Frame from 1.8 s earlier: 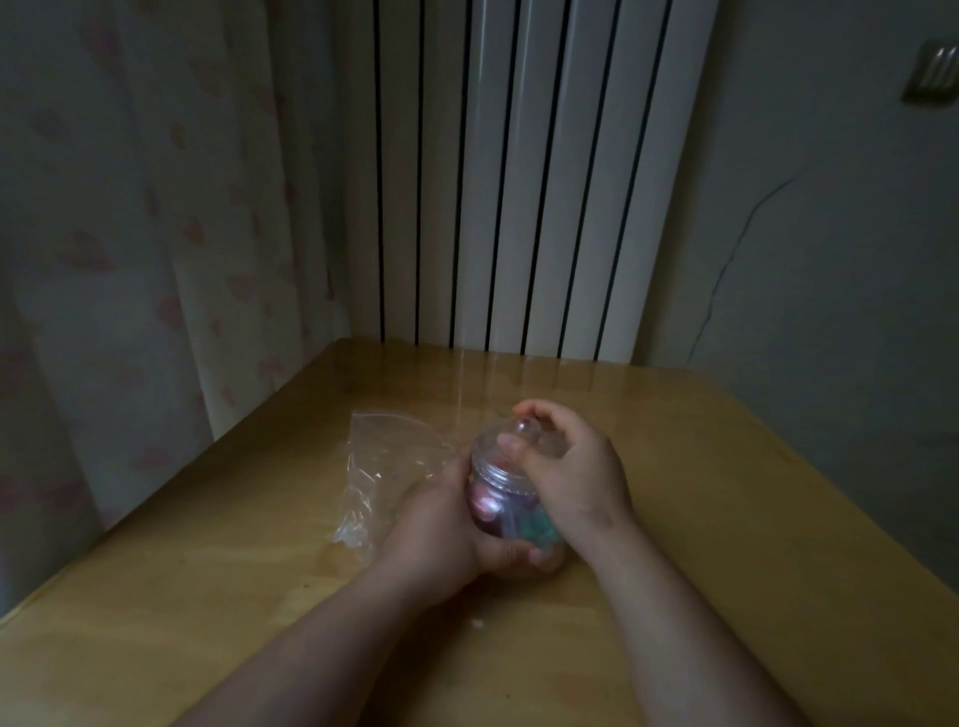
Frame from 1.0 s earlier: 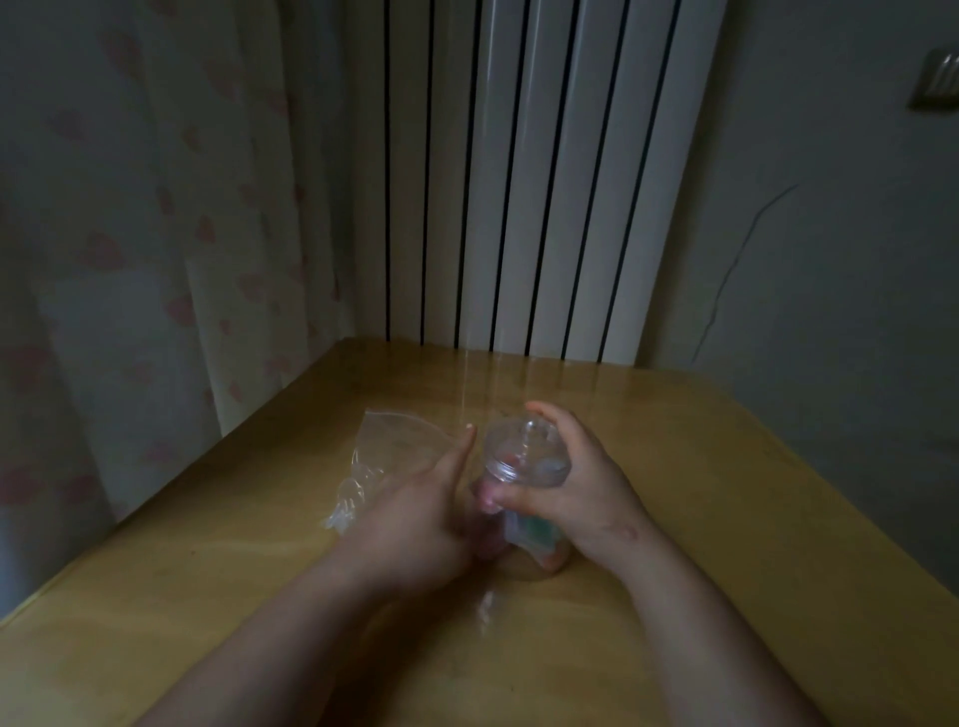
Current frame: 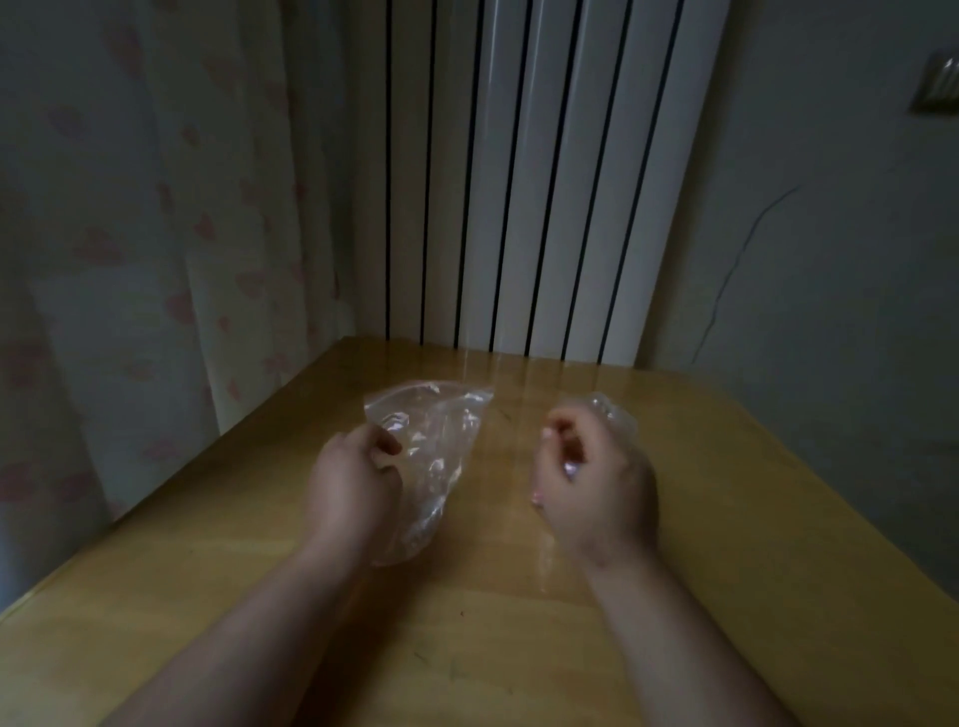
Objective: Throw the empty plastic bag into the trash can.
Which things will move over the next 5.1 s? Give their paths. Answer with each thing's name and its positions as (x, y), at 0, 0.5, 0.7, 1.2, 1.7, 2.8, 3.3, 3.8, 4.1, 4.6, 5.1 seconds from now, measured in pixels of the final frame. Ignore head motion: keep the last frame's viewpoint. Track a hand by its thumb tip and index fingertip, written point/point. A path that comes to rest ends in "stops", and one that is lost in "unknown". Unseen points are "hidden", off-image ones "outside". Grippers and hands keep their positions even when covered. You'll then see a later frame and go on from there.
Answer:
clear plastic zip bag: (424, 462) (468, 425) (455, 439) (481, 466) (498, 450) (484, 463) (482, 463) (488, 439) (497, 428) (622, 447) (957, 615)
left hand: (378, 466)/(396, 444) (424, 411)/(395, 412) (405, 448)/(397, 440) (435, 488)/(446, 388) (466, 484)/(471, 411) (418, 410)/(414, 430) (422, 421)/(408, 412) (436, 435)/(426, 439) (453, 455)/(454, 404) (526, 441)/(526, 369) (746, 566)/(773, 477)
right hand: (545, 430)/(542, 417) (497, 459)/(521, 424) (503, 463)/(522, 435) (506, 471)/(497, 422) (535, 466)/(530, 382) (549, 421)/(547, 430) (551, 417)/(561, 421) (552, 444)/(540, 443) (557, 428)/(545, 423) (681, 458)/(688, 452) outside

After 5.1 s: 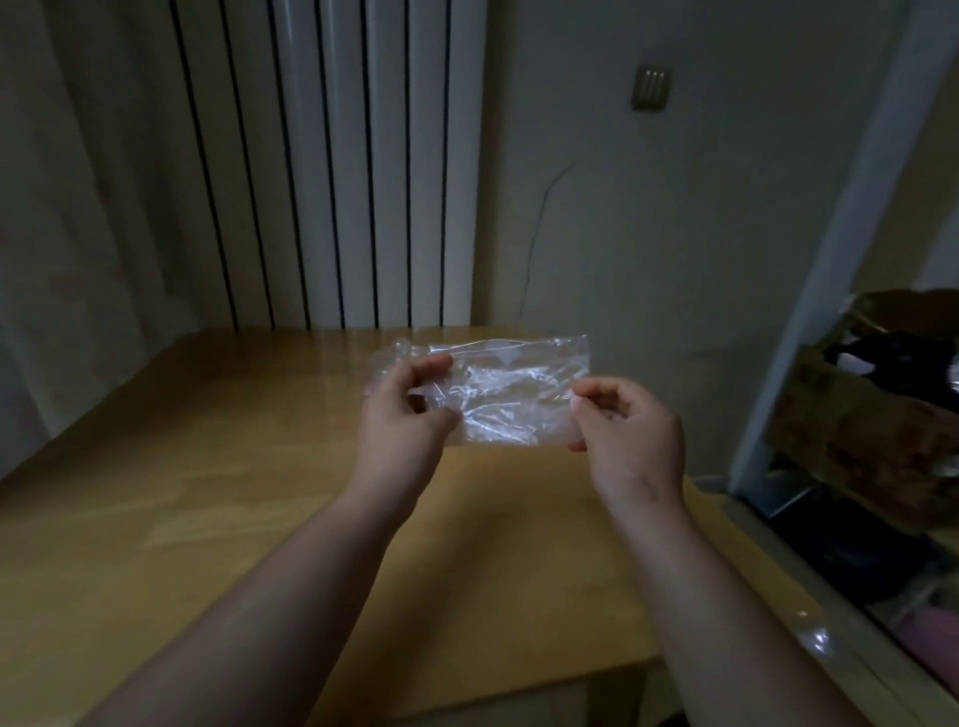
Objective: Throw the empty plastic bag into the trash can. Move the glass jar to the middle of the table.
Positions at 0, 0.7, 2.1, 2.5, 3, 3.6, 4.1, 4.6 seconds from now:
clear plastic zip bag: (499, 391) (790, 481) outside outside outside hidden hidden hidden
left hand: (453, 411)/(451, 354) (713, 488)/(723, 436) (925, 722)/(907, 681) outside (752, 725)/outside (870, 698)/(848, 685) outside (865, 418)/(856, 413)
right hand: (580, 398)/(573, 389) (879, 503)/(881, 491) outside outside outside outside outside (953, 444)/(948, 430)

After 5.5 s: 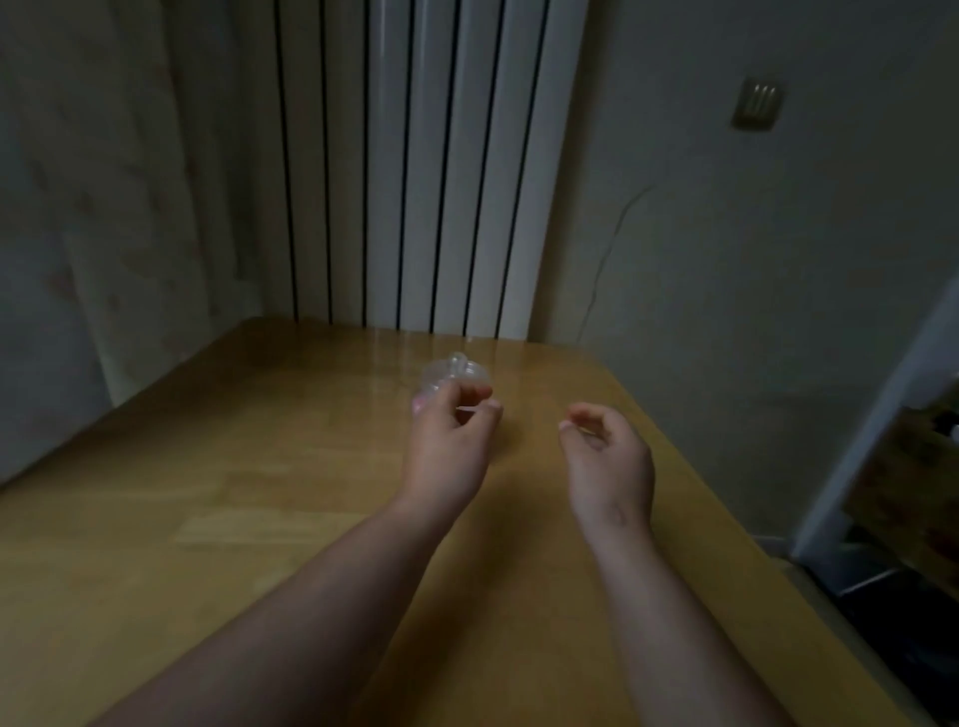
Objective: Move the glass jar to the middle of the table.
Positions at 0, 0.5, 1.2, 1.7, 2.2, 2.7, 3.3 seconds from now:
clear lidded jar with colorful contents: (454, 402) (450, 413) (393, 430) stops
left hand: (495, 395)/(496, 386) (419, 419)/(402, 388) (368, 446)/(364, 411) (357, 440)/(348, 412) (351, 439)/(346, 410) (354, 441)/(347, 410) (355, 398)/(335, 357)
right hand: (561, 422)/(565, 407) (448, 426)/(459, 390) (384, 456)/(425, 404) (405, 454)/(425, 406) (409, 451)/(428, 407) (408, 431)/(425, 409) (438, 414)/(444, 381)

